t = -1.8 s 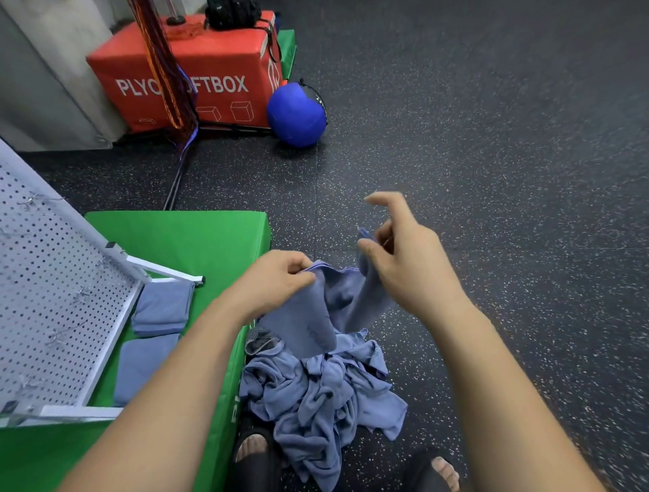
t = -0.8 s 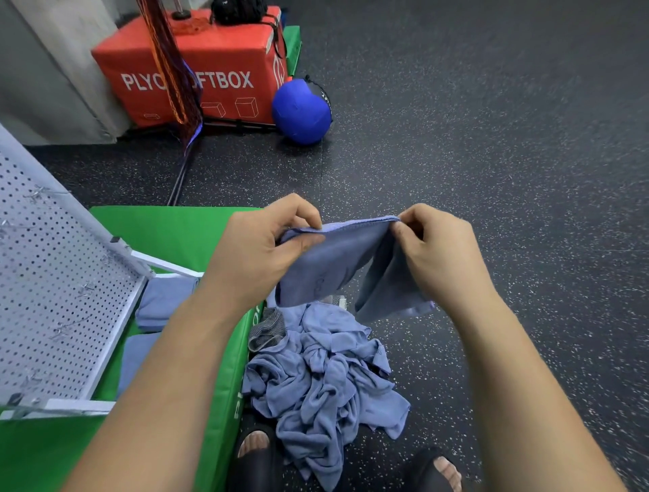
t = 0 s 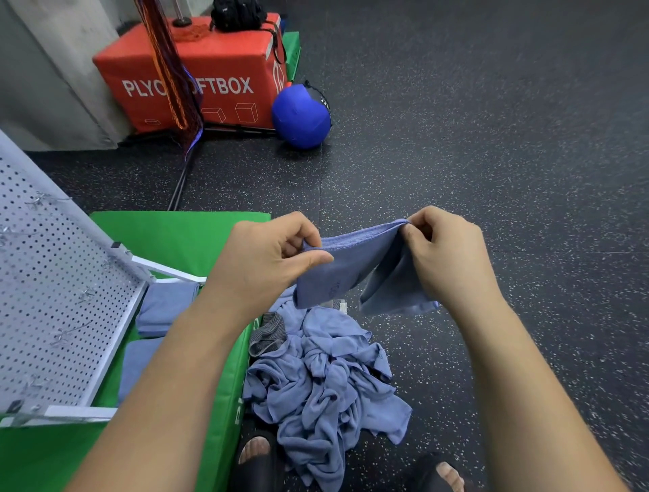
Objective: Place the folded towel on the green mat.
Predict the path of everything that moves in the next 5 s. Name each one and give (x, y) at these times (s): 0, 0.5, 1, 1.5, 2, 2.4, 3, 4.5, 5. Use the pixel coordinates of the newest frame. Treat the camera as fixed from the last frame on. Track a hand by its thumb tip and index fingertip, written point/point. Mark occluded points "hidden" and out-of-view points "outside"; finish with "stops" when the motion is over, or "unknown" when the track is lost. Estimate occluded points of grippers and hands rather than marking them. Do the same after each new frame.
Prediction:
blue-gray towel: (360, 264) (324, 316) (324, 313) (329, 309) (320, 299) (321, 302) (324, 293) (349, 275) (334, 270)
left hand: (330, 258)/(315, 253) (336, 261)/(314, 258) (333, 270)/(309, 258) (327, 261)/(322, 257) (315, 243)/(311, 221) (328, 246)/(327, 218) (325, 241)/(336, 214) (306, 246)/(303, 231) (307, 239)/(308, 225)
right hand: (413, 225)/(410, 236) (339, 270)/(343, 259) (332, 267)/(342, 269) (335, 259)/(345, 261) (335, 250)/(344, 227) (339, 249)/(340, 229) (348, 248)/(341, 223) (368, 221)/(371, 224) (384, 244)/(379, 229)

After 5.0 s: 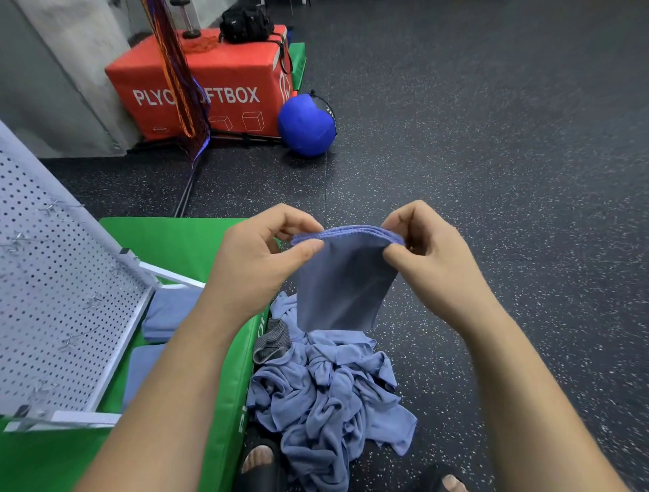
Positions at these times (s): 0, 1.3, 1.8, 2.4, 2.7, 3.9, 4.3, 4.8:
blue-gray towel: (342, 279) (372, 262) (352, 263) (343, 284) (340, 280) (331, 280) (309, 297) (195, 335)
left hand: (316, 248)/(316, 234) (290, 278)/(291, 282) (274, 225)/(272, 252) (344, 259)/(334, 243) (337, 251)/(334, 237) (302, 246)/(313, 251) (285, 288)/(291, 285) (174, 317)/(178, 316)
right hand: (392, 253)/(387, 238) (433, 212)/(438, 217) (433, 210)/(443, 221) (353, 243)/(368, 249) (347, 241)/(360, 247) (365, 264)/(352, 242) (332, 265)/(329, 246) (213, 344)/(223, 341)

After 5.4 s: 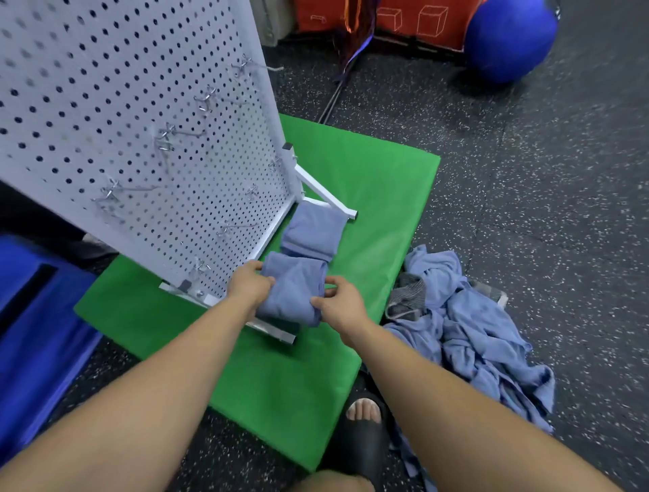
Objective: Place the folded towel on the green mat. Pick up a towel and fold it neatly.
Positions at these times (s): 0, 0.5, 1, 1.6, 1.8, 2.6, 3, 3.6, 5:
blue-gray towel: hidden hidden (486, 322) (499, 328) (514, 334) outside hidden hidden hidden
left hand: (269, 283)/(266, 270) (279, 279)/(275, 259) (407, 338)/(412, 329) (471, 347)/(478, 334) (488, 330)/(485, 328) unknown
right hand: (313, 306)/(319, 285) (332, 314)/(331, 300) (480, 364)/(474, 358) (516, 372)/(521, 362) (534, 371)/(542, 374) unknown

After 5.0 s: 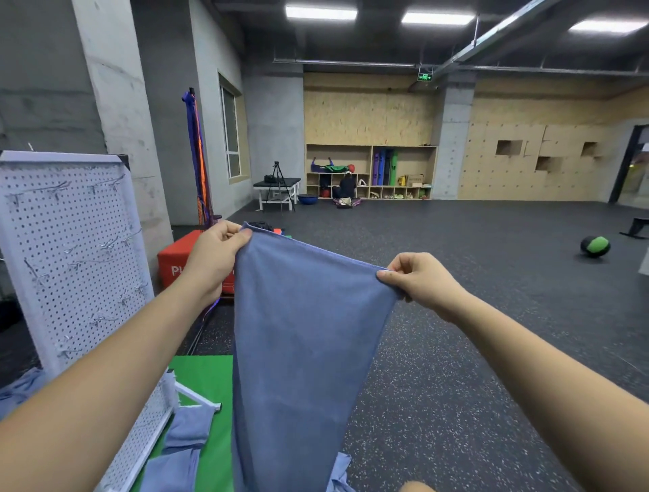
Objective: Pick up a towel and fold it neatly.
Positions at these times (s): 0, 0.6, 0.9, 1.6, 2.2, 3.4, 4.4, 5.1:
blue-gray towel: (299, 355) (336, 400) (326, 437) (347, 460) (347, 447) (347, 435) (370, 393) (369, 371)
left hand: (249, 229)/(250, 237) (308, 282)/(307, 282) (319, 320)/(319, 322) (322, 352)/(328, 353) (329, 354)/(335, 342) (331, 363)/(321, 346) (350, 385)/(345, 379) (334, 412)/(329, 407)
right hand: (380, 274)/(391, 282) (349, 297)/(344, 293) (342, 329)/(351, 335) (335, 361)/(350, 369) (340, 348)/(353, 358) (339, 343)/(351, 343) (357, 291)/(366, 291) (368, 253)/(375, 253)

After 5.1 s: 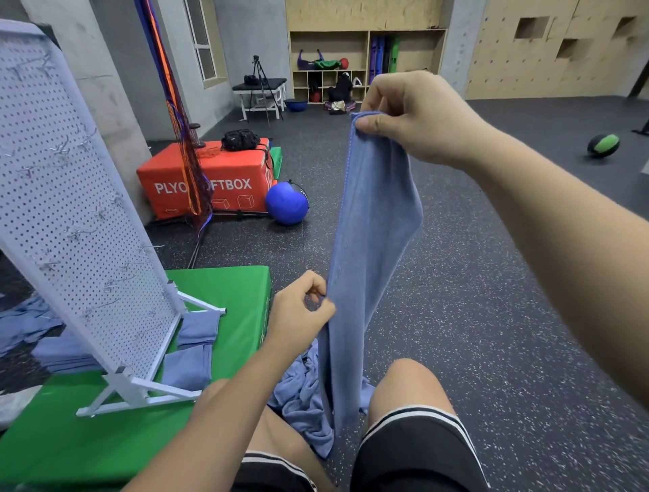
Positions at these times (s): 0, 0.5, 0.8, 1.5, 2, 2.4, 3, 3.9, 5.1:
blue-gray towel: (363, 264) (357, 224) (361, 235) (356, 261) (331, 313) (332, 313) (334, 266) (336, 250) (340, 270)
left hand: (328, 304)/(323, 300) (321, 294)/(326, 283) (331, 307)/(332, 305) (309, 303)/(309, 304) (317, 274)/(315, 273) (320, 284)/(316, 281) (290, 278)/(284, 275) (247, 274)/(235, 277) (256, 274)/(256, 267)
right hand: (363, 125)/(372, 124) (364, 90)/(373, 88) (356, 98)/(368, 98) (366, 133)/(375, 127) (320, 273)/(314, 263) (330, 273)/(345, 271) (376, 210)/(395, 208) (392, 197)/(404, 200) (399, 225)/(410, 230)

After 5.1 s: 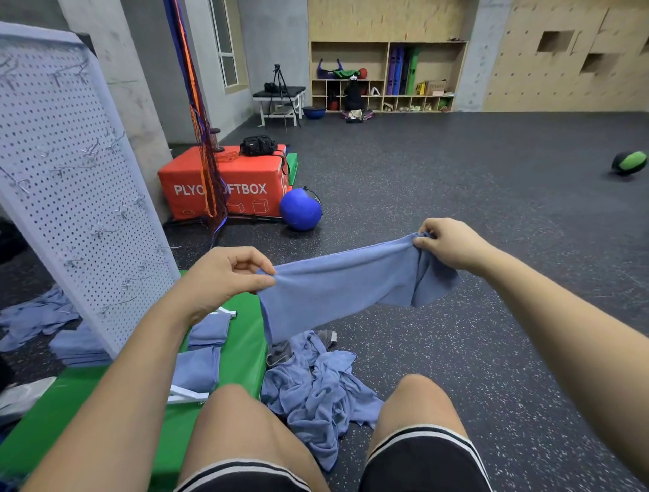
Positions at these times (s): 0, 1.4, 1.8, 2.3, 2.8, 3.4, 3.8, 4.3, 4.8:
blue-gray towel: (355, 282) (325, 355) (324, 352) (340, 345) (353, 335) (339, 319) (320, 344) (356, 325) (363, 282)
left hand: (272, 282)/(273, 275) (332, 304)/(334, 279) (329, 296)/(336, 276) (349, 308)/(329, 285) (324, 299)/(319, 279) (316, 274)/(304, 268) (339, 286)/(331, 279) (332, 338)/(335, 318) (298, 325)/(293, 323)
right hand: (417, 239)/(428, 244) (347, 302)/(350, 303) (349, 308)/(339, 291) (344, 291)/(351, 290) (359, 274)/(367, 274) (378, 265)/(378, 254) (327, 298)/(329, 279) (340, 265)/(343, 259) (397, 209)/(405, 208)

